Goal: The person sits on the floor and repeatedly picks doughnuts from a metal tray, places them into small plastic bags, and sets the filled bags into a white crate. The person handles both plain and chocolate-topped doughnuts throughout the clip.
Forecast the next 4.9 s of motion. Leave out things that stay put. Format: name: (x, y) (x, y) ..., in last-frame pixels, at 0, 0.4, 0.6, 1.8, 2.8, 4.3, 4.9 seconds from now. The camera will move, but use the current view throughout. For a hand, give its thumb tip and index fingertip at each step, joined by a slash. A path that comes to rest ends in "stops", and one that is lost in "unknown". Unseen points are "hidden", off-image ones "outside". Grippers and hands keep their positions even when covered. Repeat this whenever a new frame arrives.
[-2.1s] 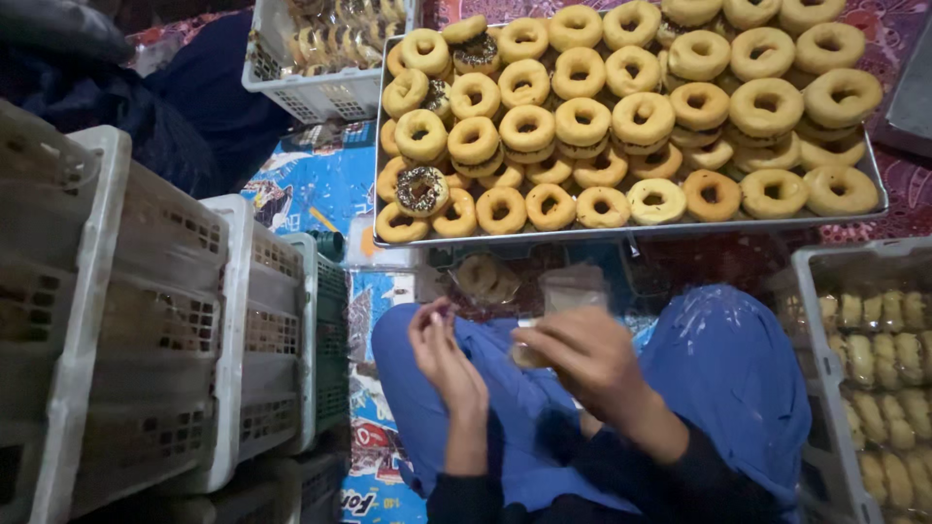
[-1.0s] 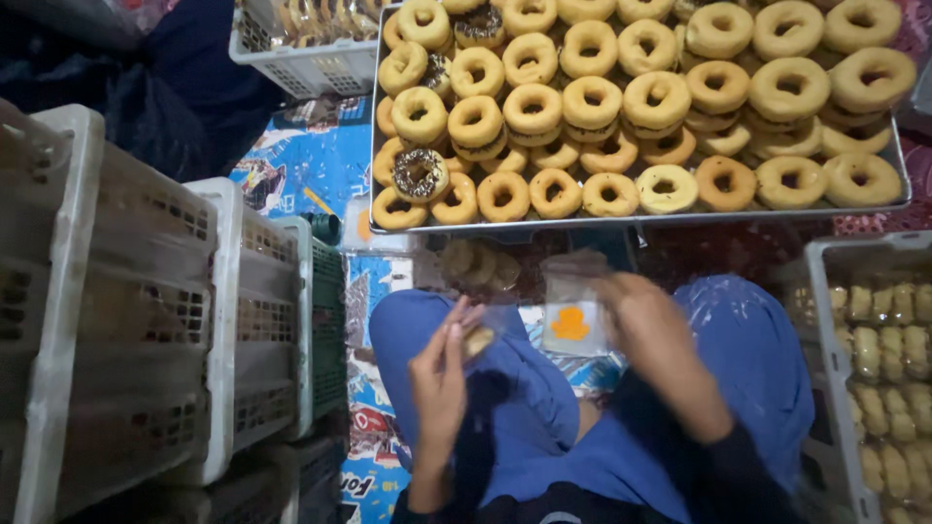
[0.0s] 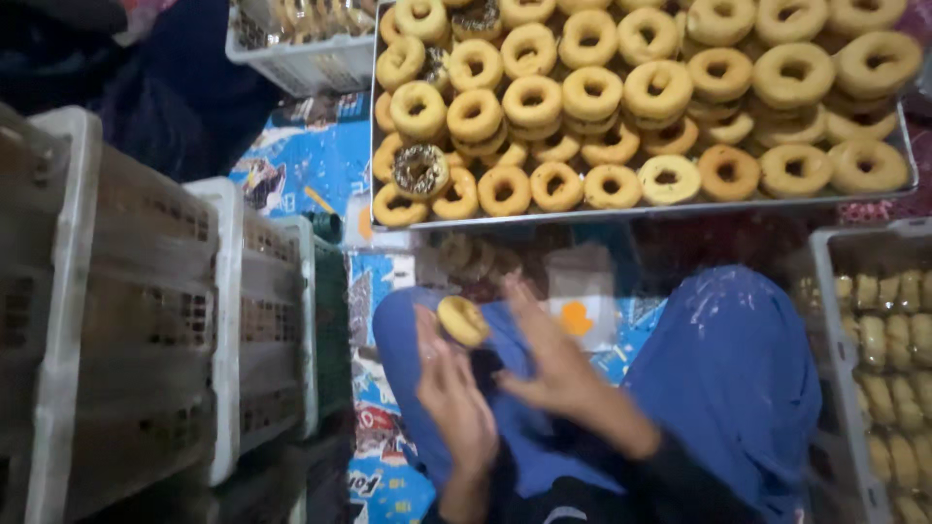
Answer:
doughnut in clear bag: (463, 320) (487, 365) (475, 359) (460, 266) stops
chocolate sprinkle doughnut: (421, 170) (421, 170) (421, 170) (421, 170) (421, 170) (398, 168) (461, 301)
clear bag with yellow logo: hidden hidden hidden (568, 313) (578, 316) (383, 297) (447, 283)
left hand: (447, 341)/(432, 308) (470, 318)/(478, 312) (459, 317)/(462, 315) (450, 293)/(435, 297) (557, 305)/(533, 286) (351, 307)/(367, 291) (431, 293)/(432, 249)
right hand: (520, 358)/(528, 278) (499, 339)/(496, 300) (503, 314)/(499, 318) (572, 311)/(582, 299) (587, 302)/(586, 292) (387, 196)/(423, 155) (487, 340)/(492, 294)

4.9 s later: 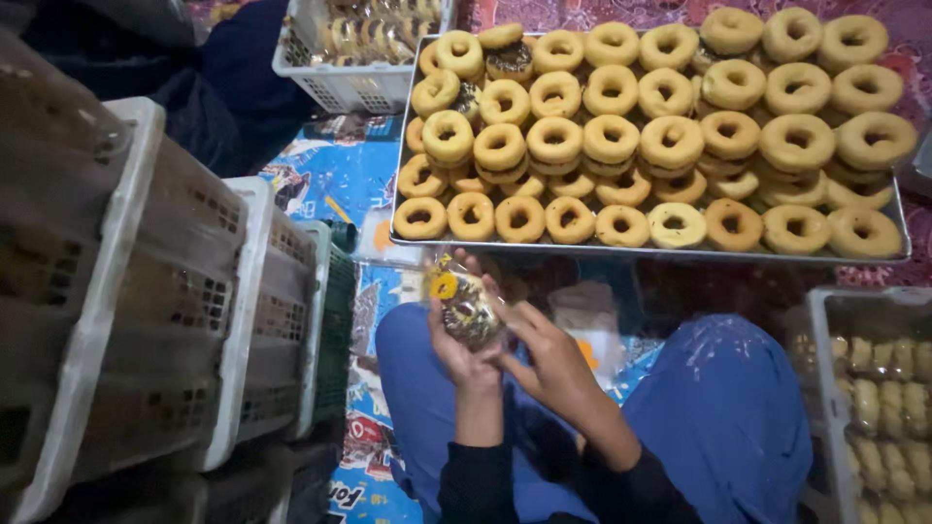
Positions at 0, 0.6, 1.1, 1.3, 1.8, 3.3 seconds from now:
chocolate sprinkle doughnut: (470, 313) (548, 380) (565, 428) (549, 419) (523, 347) (564, 353)
clear bag with yellow logo: (457, 295) (547, 377) (563, 420) (550, 412) (521, 355) (564, 353)
left hand: (440, 304)/(444, 263) (486, 316)/(488, 294) (548, 369)/(545, 376) (544, 373)/(542, 378) (536, 405)/(502, 359) (487, 302)/(483, 283)
right hand: (491, 354)/(500, 309) (558, 359)/(547, 337) (566, 378)/(551, 351) (559, 369)/(561, 355) (520, 373)/(542, 307) (556, 366)/(569, 337)

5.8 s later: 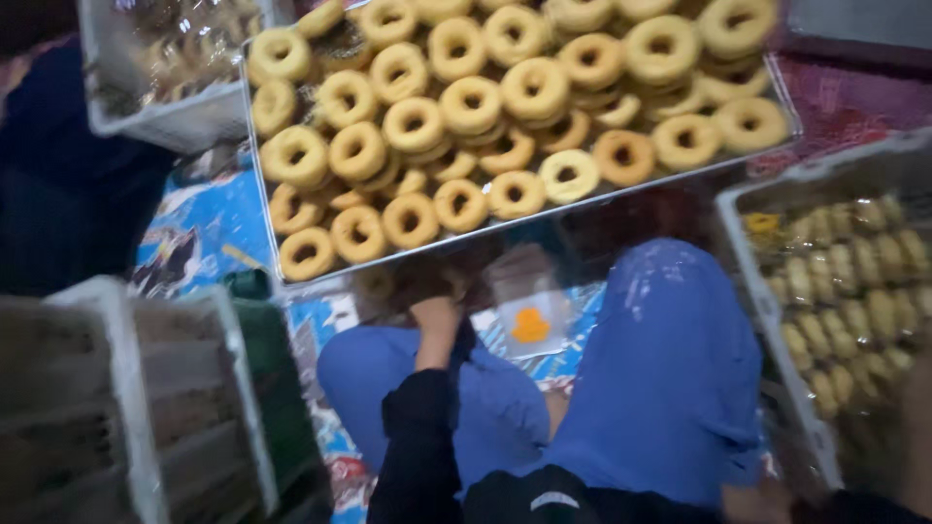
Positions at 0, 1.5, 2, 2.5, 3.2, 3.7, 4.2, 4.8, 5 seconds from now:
golden doughnut with chocolate topping: (460, 205) (460, 205) (460, 205) (460, 205) (456, 221) (462, 347) (436, 350) (535, 444) (532, 452)
clear bag with yellow logo: (527, 309) (527, 309) (507, 314) (442, 316) (415, 316) (449, 350) (431, 356) (534, 443) (530, 452)
left hand: (457, 278)/(427, 252) (407, 355)/(436, 342) (485, 313)/(465, 295) (403, 304)/(417, 293) (387, 311)/(399, 301) (409, 332)/(425, 290) (435, 350)/(452, 301) (522, 396)/(524, 380) (516, 396)/(523, 393)
right hand: (886, 357)/(910, 354) (543, 306)/(541, 295) (523, 323)/(519, 317) (464, 358)/(457, 324) (444, 253)/(464, 202) (487, 376)/(487, 320) (489, 394)/(505, 366) (521, 403)/(513, 374) (528, 420)/(506, 399)

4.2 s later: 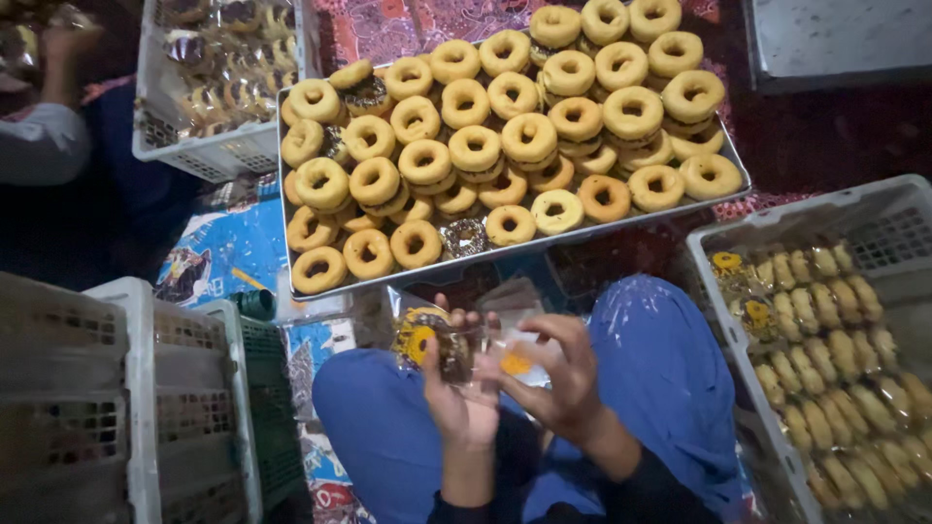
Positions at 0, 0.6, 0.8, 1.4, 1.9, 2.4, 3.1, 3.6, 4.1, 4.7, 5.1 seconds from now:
golden doughnut with chocolate topping: (433, 344) (525, 435) (522, 437) (476, 454) (492, 443) (454, 412) (465, 430) (385, 378) (438, 317) (429, 315) (429, 315)
clear bag with yellow logo: (430, 344) (523, 429) (520, 431) (486, 442) (496, 436) (449, 405) (461, 430) (395, 381) (441, 317) (429, 315) (429, 315)
clear bag with yellow logo: hidden hidden hidden hidden hidden (509, 337) (509, 337) (509, 337) (506, 344) (493, 323) (445, 345)
left hand: (432, 345)/(447, 304) (511, 400)/(514, 386) (506, 397)/(512, 396) (473, 404)/(484, 404) (476, 406)/(497, 413) (421, 399)/(439, 382) (423, 378)/(432, 376) (371, 398)/(366, 406) (427, 321)/(423, 324) (501, 331)/(494, 314) (414, 356)/(410, 336)
right hand: (482, 379)/(497, 349) (512, 390)/(504, 362) (518, 403)/(498, 382) (492, 403)/(482, 384) (485, 410)/(478, 394) (577, 299)/(575, 299) (453, 411)/(448, 358) (443, 375)/(441, 384) (516, 341)/(518, 334) (511, 348)/(509, 344) (458, 415)/(445, 370)

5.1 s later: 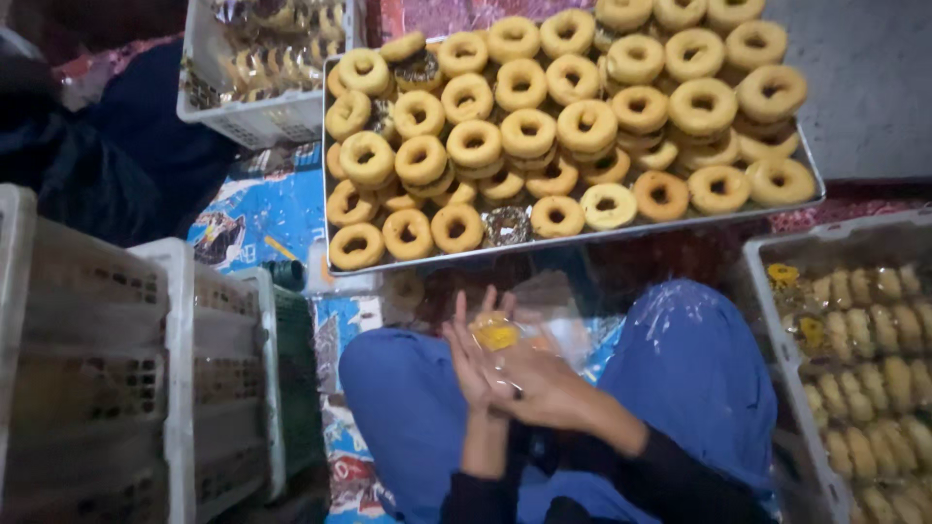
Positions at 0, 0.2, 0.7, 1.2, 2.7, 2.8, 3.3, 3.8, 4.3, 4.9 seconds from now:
golden doughnut with chocolate topping: (456, 227) (462, 225) (478, 240) (523, 345) (493, 365) (499, 364) (459, 383) (441, 339) hidden hidden
clear bag with yellow logo: (497, 335) (404, 332) (407, 342) (522, 346) (491, 374) (496, 370) (459, 373) (444, 340) hidden hidden
clear bag with yellow logo: hidden hidden hidden hidden hidden hidden (543, 332) (543, 332) (556, 304) (659, 272)
left hand: (454, 341)/(450, 321) (373, 333)/(385, 327) (375, 337)/(394, 328) (474, 336)/(484, 305) (480, 398)/(458, 362) (498, 410)/(445, 371) (425, 350)/(429, 353) (421, 337)/(412, 355) (540, 316)/(529, 310) (553, 295)/(554, 290)
right hand: (498, 404)/(486, 358) (447, 253)/(453, 224) (464, 264)/(479, 199) (529, 379)/(571, 298) (509, 400)/(510, 318) (487, 388)/(498, 330) (480, 334)/(480, 339) (533, 337)/(543, 323) (538, 347)/(538, 342) (624, 316)/(634, 279)

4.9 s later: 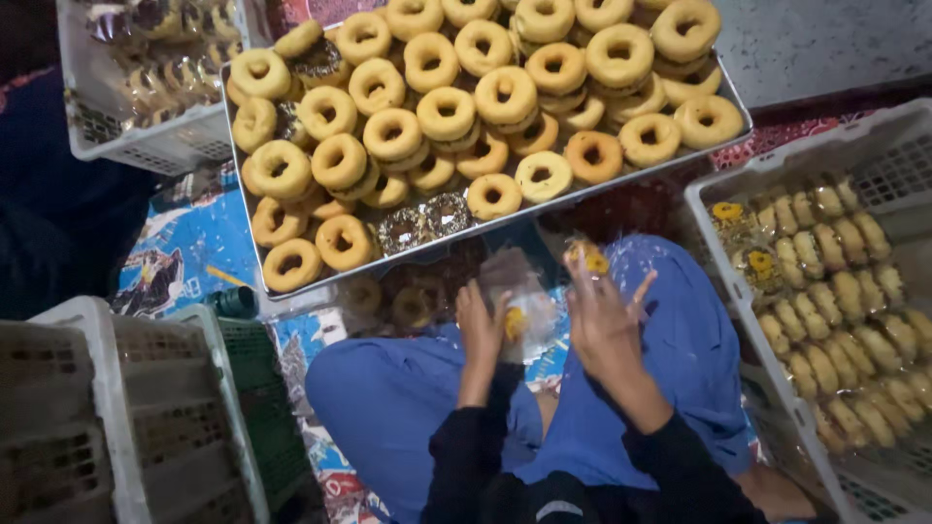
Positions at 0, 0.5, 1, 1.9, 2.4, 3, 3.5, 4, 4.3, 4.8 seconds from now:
golden doughnut with chocolate topping: (494, 196) (491, 201) (493, 346) (508, 413) (508, 430) (496, 428) (486, 427) (453, 423) (433, 420) (402, 416)
clear bag with yellow logo: (585, 259) (425, 334) (421, 327) (487, 434) (486, 463) (440, 447) (454, 456) (421, 452) (402, 449) (373, 446)
left hand: (499, 291)/(501, 284) (401, 327)/(412, 321) (405, 322)/(417, 309) (480, 393)/(488, 378) (476, 403)/(493, 391) (450, 411)/(448, 400) (448, 404)/(467, 407) (485, 422)/(481, 411) (480, 428)/(471, 409) (361, 426)/(362, 404)
right hand: (569, 302)/(573, 262) (474, 220)/(505, 190) (489, 387)/(495, 326) (473, 403)/(457, 373) (476, 407)/(477, 382) (453, 413)/(452, 399) (460, 426)/(455, 390) (483, 435)/(470, 414) (475, 439)/(454, 417) (582, 277)/(578, 241)

